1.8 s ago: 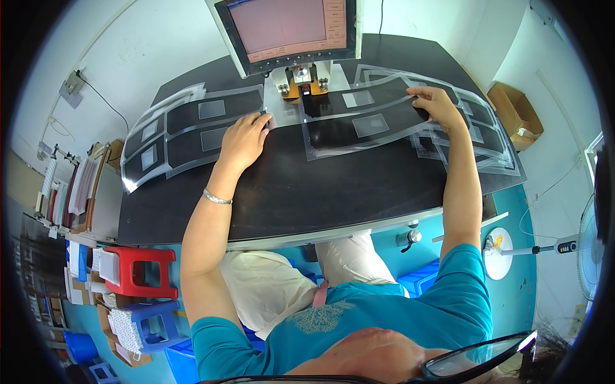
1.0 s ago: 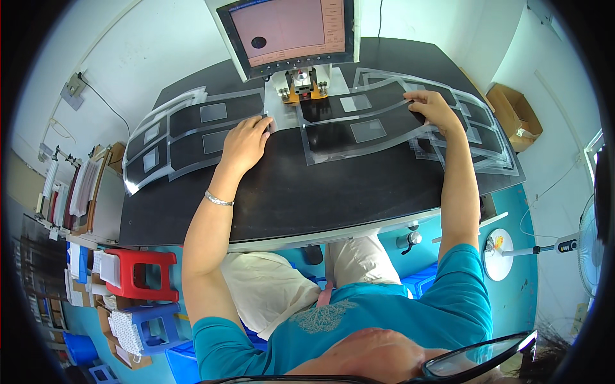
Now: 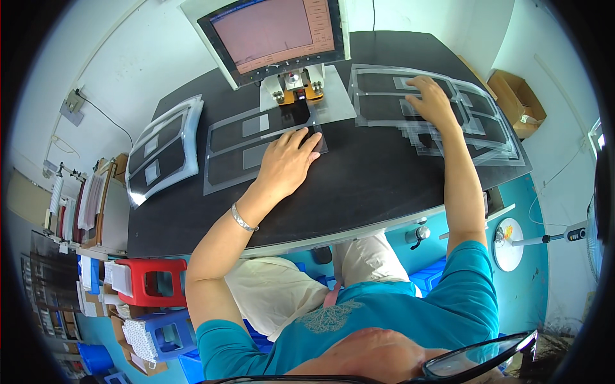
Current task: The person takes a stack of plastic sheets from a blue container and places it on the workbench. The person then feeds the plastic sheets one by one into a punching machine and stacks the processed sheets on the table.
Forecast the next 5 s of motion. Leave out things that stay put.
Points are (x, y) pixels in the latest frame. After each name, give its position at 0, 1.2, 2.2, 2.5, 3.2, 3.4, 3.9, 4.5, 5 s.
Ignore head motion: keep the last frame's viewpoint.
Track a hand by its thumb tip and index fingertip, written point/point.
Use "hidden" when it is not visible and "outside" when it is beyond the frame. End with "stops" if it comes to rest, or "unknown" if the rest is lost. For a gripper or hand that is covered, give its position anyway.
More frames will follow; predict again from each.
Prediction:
black plastic sheet with two clear windows: (258, 140) (254, 129) (247, 115) (247, 115) (299, 129) (337, 133) (358, 119) (359, 118) (358, 105)
black plastic sheet with two clear windows: (151, 158) (151, 158) (151, 158) (151, 158) (151, 158) (151, 158) (151, 158) (153, 153) (194, 136)
left hand: (316, 154)/(315, 135) (298, 139)/(299, 123) (266, 133)/(281, 110) (268, 134)/(280, 112) (296, 161)/(324, 140) (315, 165)/(330, 148) (193, 139)/(171, 130) (173, 137)/(166, 117) (240, 135)/(246, 117)
right hand: (410, 96)/(411, 82) (394, 104)/(394, 90) (393, 101)/(392, 89) (392, 100)/(390, 88) (361, 110)/(358, 107) (384, 110)/(379, 101) (408, 101)/(402, 91) (407, 100)/(402, 90) (408, 94)/(405, 82)

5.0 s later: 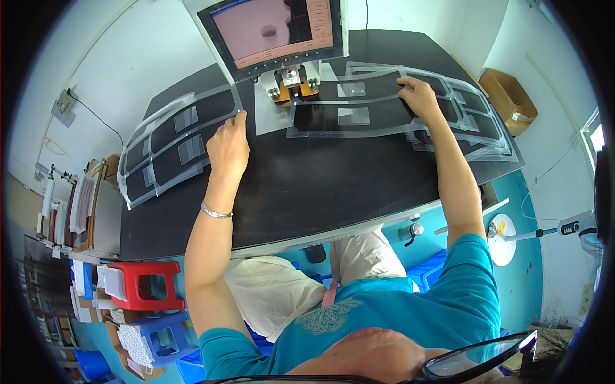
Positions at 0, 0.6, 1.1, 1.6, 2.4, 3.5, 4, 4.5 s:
black plastic sheet with two clear windows: (353, 102) (352, 98) (355, 86) (354, 87) (391, 86) (406, 88) stops
black plastic sheet with two clear windows: (188, 132) (193, 131) (207, 131) (207, 131) (253, 135) (247, 123) (247, 114) (241, 107)
left hand: (235, 132)/(241, 114) (241, 130)/(244, 115) (259, 137)/(262, 124) (261, 138)/(264, 126) (303, 147)/(311, 131) (278, 140)/(292, 118) (261, 138)/(275, 124) (264, 126)/(272, 109)

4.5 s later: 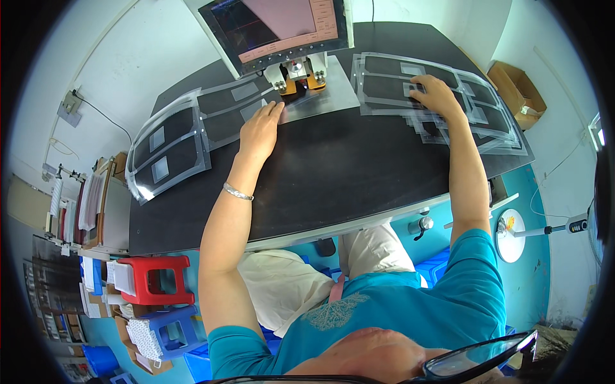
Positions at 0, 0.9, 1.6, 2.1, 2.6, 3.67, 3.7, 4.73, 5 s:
black plastic sheet with two clear windows: (248, 101) (294, 116) (362, 106) (361, 107) (362, 107) (362, 93) (361, 93) (365, 79) (363, 79)
left hand: (271, 119)/(279, 102) (301, 145)/(323, 126) (211, 152)/(189, 126) (193, 171)/(190, 131) (188, 131)/(185, 124) (202, 135)/(192, 121) (202, 135)/(192, 121) (191, 120)/(187, 119) (192, 123)/(190, 114)
right hand: (413, 92)/(413, 80) (369, 97)/(363, 96) (409, 91)/(404, 82) (408, 91)/(402, 83) (409, 90)/(403, 83) (409, 85)/(407, 75) (409, 85)/(407, 75) (409, 77)/(413, 66) (407, 77)/(411, 66)

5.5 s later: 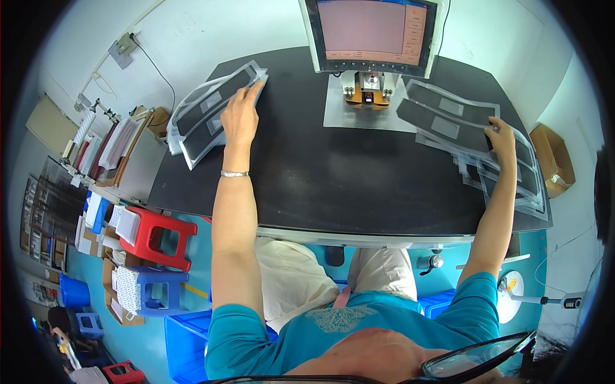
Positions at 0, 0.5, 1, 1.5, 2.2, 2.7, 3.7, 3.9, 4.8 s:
black plastic sheet with two clear windows: (448, 117) (457, 118) (464, 123) stops
black plastic sheet with two clear windows: (213, 112) (210, 103) (304, 129) (332, 133) (334, 130) (325, 119) (323, 117) (324, 117) (312, 103)
left hand: (250, 98)/(259, 81) (243, 82)/(241, 64) (354, 157)/(366, 144) (374, 163)/(389, 149) (360, 155)/(381, 140) (355, 142)/(366, 128) (348, 142)/(359, 127) (343, 144)/(358, 131) (332, 126)/(347, 109)
right hand: (487, 128)/(490, 116) (455, 125)/(461, 110) (445, 129)/(449, 117) (444, 130)/(446, 118) (444, 131)/(447, 119) (444, 131)/(446, 119) (444, 132)/(446, 120) (445, 132)/(446, 121) (445, 128)/(446, 116)

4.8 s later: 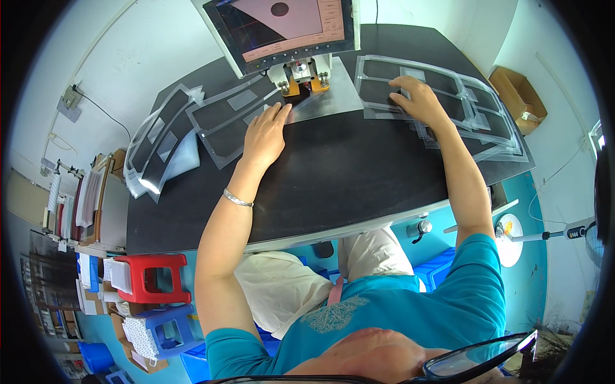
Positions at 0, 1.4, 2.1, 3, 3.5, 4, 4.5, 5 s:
black plastic sheet with two clear windows: (247, 110) (364, 108) (364, 104) (362, 91) (363, 77) (363, 77) (412, 86) (413, 86)
black plastic sheet with two clear windows: (160, 138) (163, 140) (212, 126) (217, 129) (219, 129) (219, 129) (255, 132) (268, 130)
left hand: (275, 126)/(286, 105) (219, 121)/(207, 98) (263, 122)/(262, 114) (270, 131)/(269, 117) (270, 131)/(269, 117) (271, 131)/(269, 117) (306, 146)/(306, 129) (316, 152)/(320, 136)
right hand: (393, 95)/(392, 83) (414, 91)/(413, 83) (413, 90)/(410, 81) (410, 84)/(411, 70) (410, 77)/(414, 63) (408, 74)/(414, 63) (455, 88)/(460, 75) (382, 93)/(383, 74)

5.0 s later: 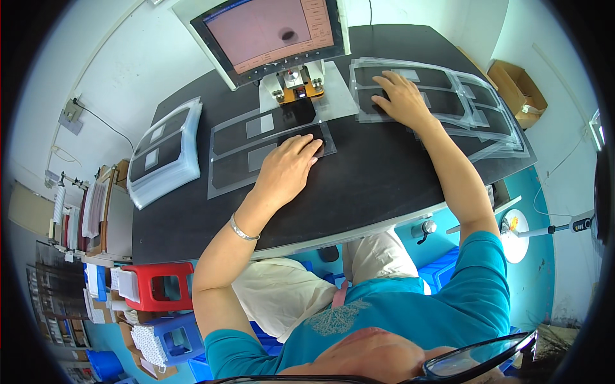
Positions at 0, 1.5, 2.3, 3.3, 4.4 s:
black plastic sheet with two clear windows: (262, 141) (254, 122) (245, 112) (362, 109) (362, 114)
black plastic sheet with two clear windows: (154, 147) (154, 147) (154, 147) (154, 147) (170, 133)
left hand: (314, 159)/(317, 143) (273, 144)/(284, 130) (261, 132)/(275, 110) (179, 130)/(164, 124) (187, 133)/(183, 120)
right hand: (378, 96)/(379, 77) (386, 100)/(388, 87) (385, 92)/(385, 81) (412, 89)/(407, 81) (411, 92)/(404, 84)

